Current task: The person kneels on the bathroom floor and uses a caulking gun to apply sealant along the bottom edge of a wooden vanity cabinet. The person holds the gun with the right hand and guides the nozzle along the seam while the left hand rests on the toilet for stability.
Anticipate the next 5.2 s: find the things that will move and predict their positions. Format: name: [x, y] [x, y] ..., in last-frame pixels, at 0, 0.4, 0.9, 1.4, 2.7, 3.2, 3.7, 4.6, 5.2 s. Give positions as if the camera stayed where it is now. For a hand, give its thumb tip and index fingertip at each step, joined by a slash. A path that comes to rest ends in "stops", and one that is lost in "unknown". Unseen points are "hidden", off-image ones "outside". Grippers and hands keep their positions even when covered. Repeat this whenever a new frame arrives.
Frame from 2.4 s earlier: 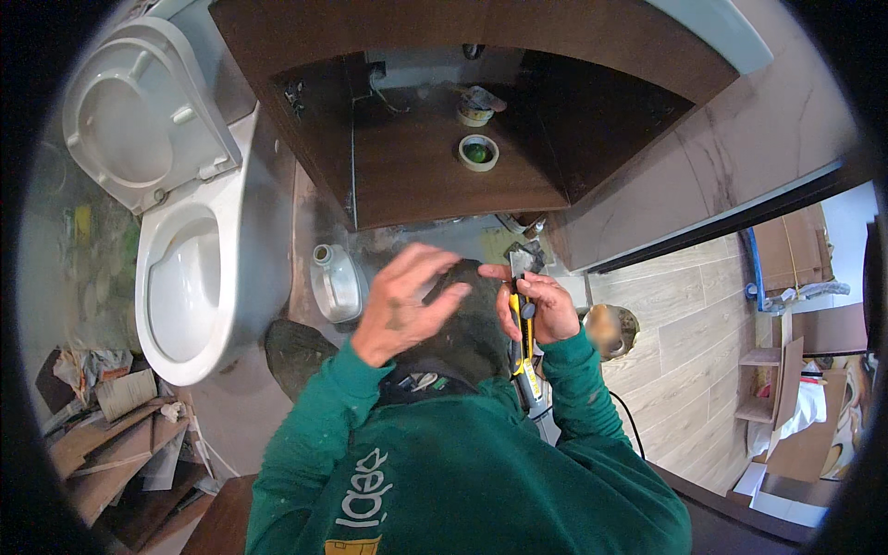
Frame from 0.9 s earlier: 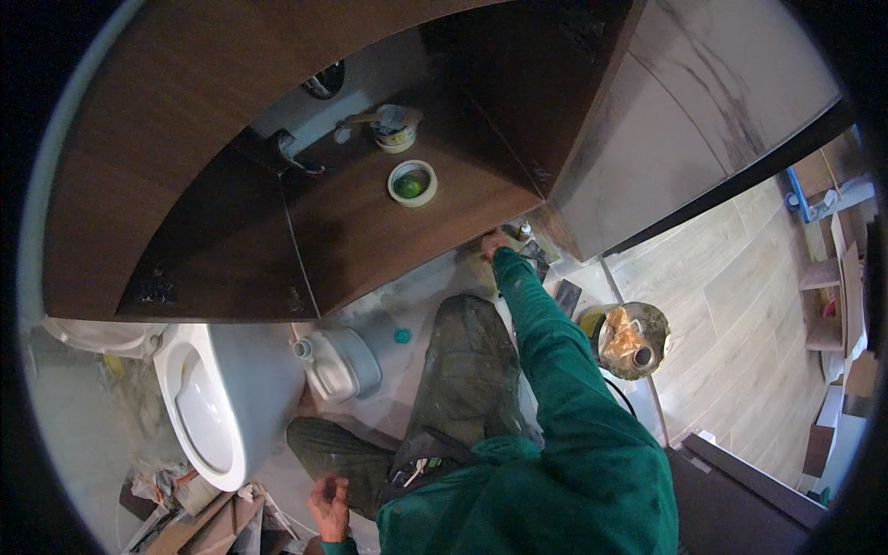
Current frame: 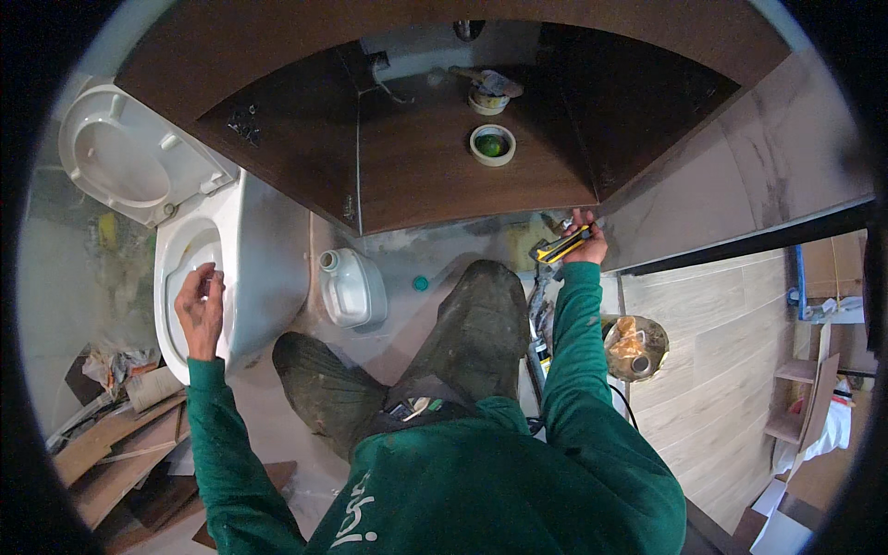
yellow and black utility knife: [562, 246] [543, 247] [564, 258] [555, 258] [547, 255] [546, 260] [518, 269] [489, 344] [541, 230]
left hand: [217, 274]/[212, 266] [247, 243]/[240, 232] [254, 245]/[246, 233] [252, 245]/[245, 232] [254, 246]/[245, 234] [254, 247]/[246, 234] [254, 246]/[246, 235] [413, 310]/[421, 286] [251, 249]/[248, 241]
right hand: [593, 223]/[587, 213] [575, 224]/[568, 212] [571, 225]/[565, 218] [560, 221]/[553, 214] [554, 216]/[551, 211] [552, 222]/[548, 217] [516, 233]/[508, 223] [477, 296]/[448, 299] [571, 213]/[565, 210]

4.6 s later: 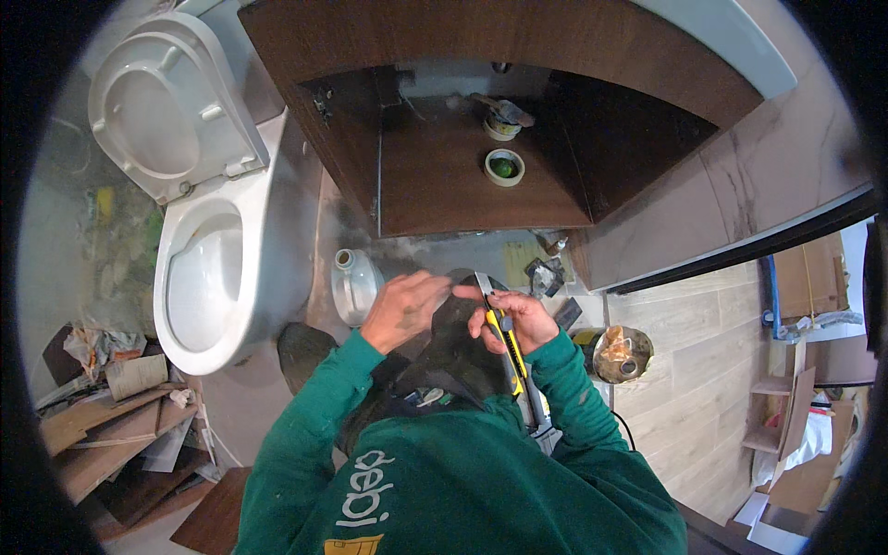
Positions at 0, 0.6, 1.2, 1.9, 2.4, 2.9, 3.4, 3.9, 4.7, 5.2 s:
yellow and black utility knife: [504, 337] [537, 249] [521, 264] [501, 262] [503, 264] [525, 274] [517, 270] [530, 274] [528, 276] [510, 275]
left hand: [434, 305]/[444, 283] [273, 236]/[270, 229] stops
right hand: [495, 294]/[467, 296] [566, 235]/[560, 231] [552, 247]/[545, 238] [531, 245]/[525, 237] [535, 246]/[528, 236] [544, 247]/[540, 237] [532, 240]/[529, 235] [545, 242]/[539, 234] [541, 243]/[538, 236] [520, 241]/[519, 240]

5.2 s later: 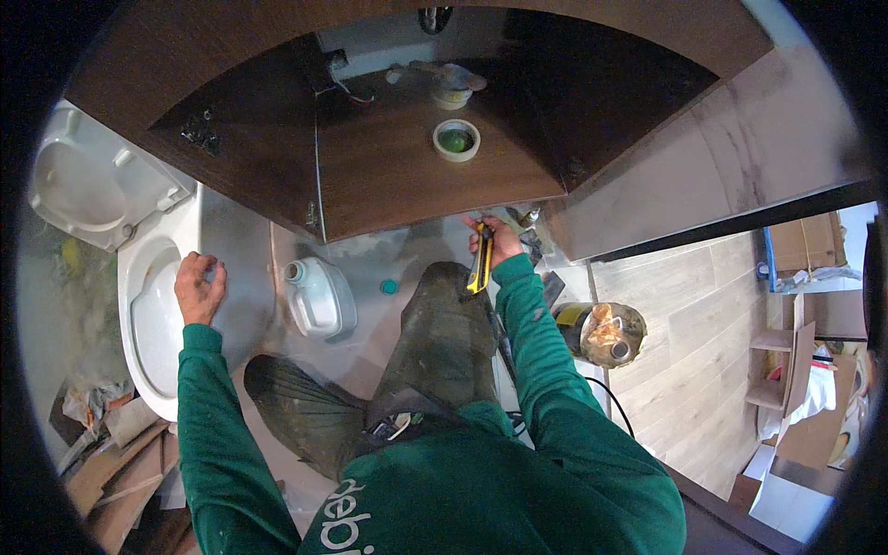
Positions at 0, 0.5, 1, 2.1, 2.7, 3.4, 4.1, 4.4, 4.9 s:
yellow and black utility knife: [480, 258] [504, 257] [499, 259] [446, 251] [521, 227] [548, 242] [552, 256] [566, 260] [589, 267]
right hand: [486, 219]/[485, 217] [514, 218]/[507, 208] [506, 219]/[502, 209] [478, 224]/[471, 217] [549, 202]/[539, 198] [571, 213]/[564, 209] [571, 222]/[557, 215] [556, 219]/[560, 211] [558, 213]/[564, 206]

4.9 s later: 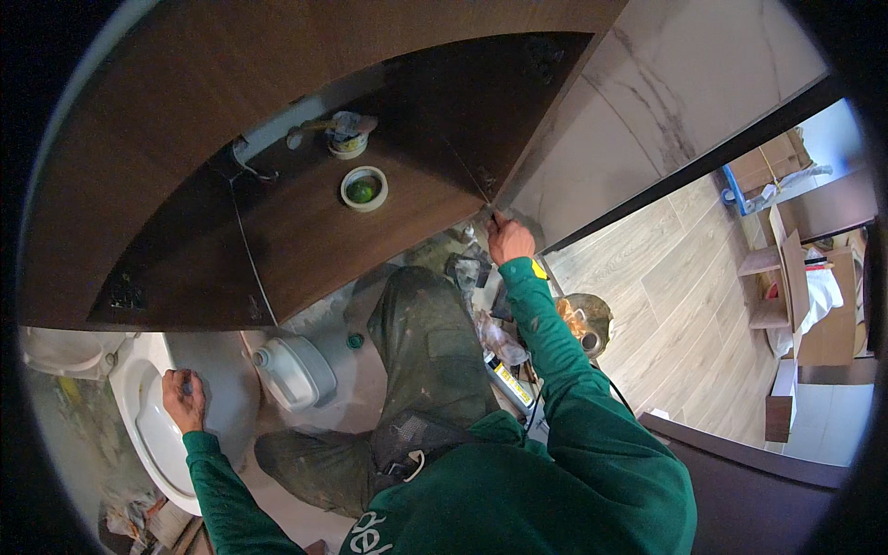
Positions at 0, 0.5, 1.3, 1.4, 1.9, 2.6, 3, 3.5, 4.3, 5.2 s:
yellow and black utility knife: [537, 266] [537, 267] [486, 240] [487, 242] [466, 252] [475, 263] [474, 266] [474, 261] [472, 259] [467, 274]
right hand: [489, 223]/[495, 213] [492, 222]/[496, 212] [508, 216]/[499, 206] [509, 217]/[500, 206] [489, 225]/[480, 216] [483, 229]/[477, 221] [476, 230]/[475, 223] [474, 225]/[469, 218] [469, 223]/[465, 213] [465, 233]/[464, 229]

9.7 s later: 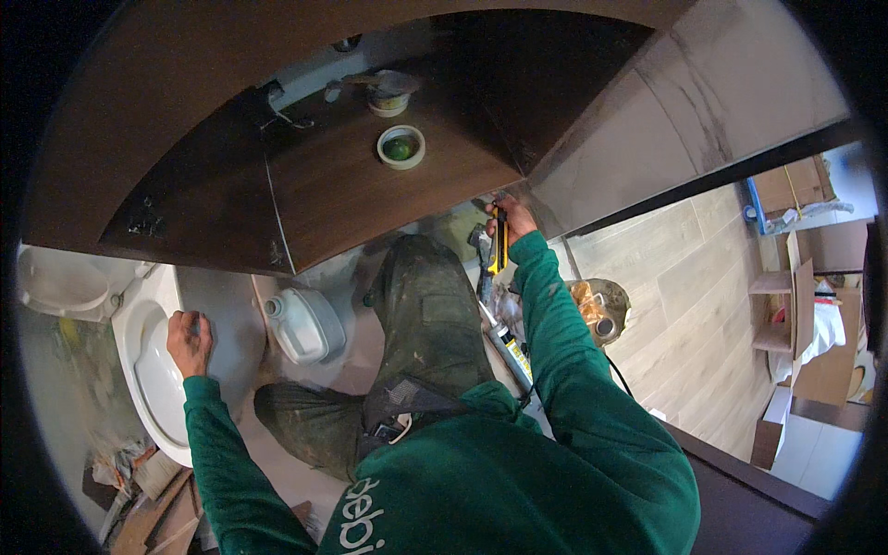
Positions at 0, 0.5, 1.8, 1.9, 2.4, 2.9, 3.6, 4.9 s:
yellow and black utility knife: [498, 240] [493, 242] [492, 260] [497, 263] [512, 297] [507, 299] [493, 241] [499, 222]
right hand: [500, 201]/[496, 198] [495, 202]/[491, 196] [496, 215]/[487, 202] [499, 221]/[487, 206] [510, 245]/[483, 232] [501, 257]/[481, 241] [514, 206]/[507, 201] [519, 190]/[512, 180]

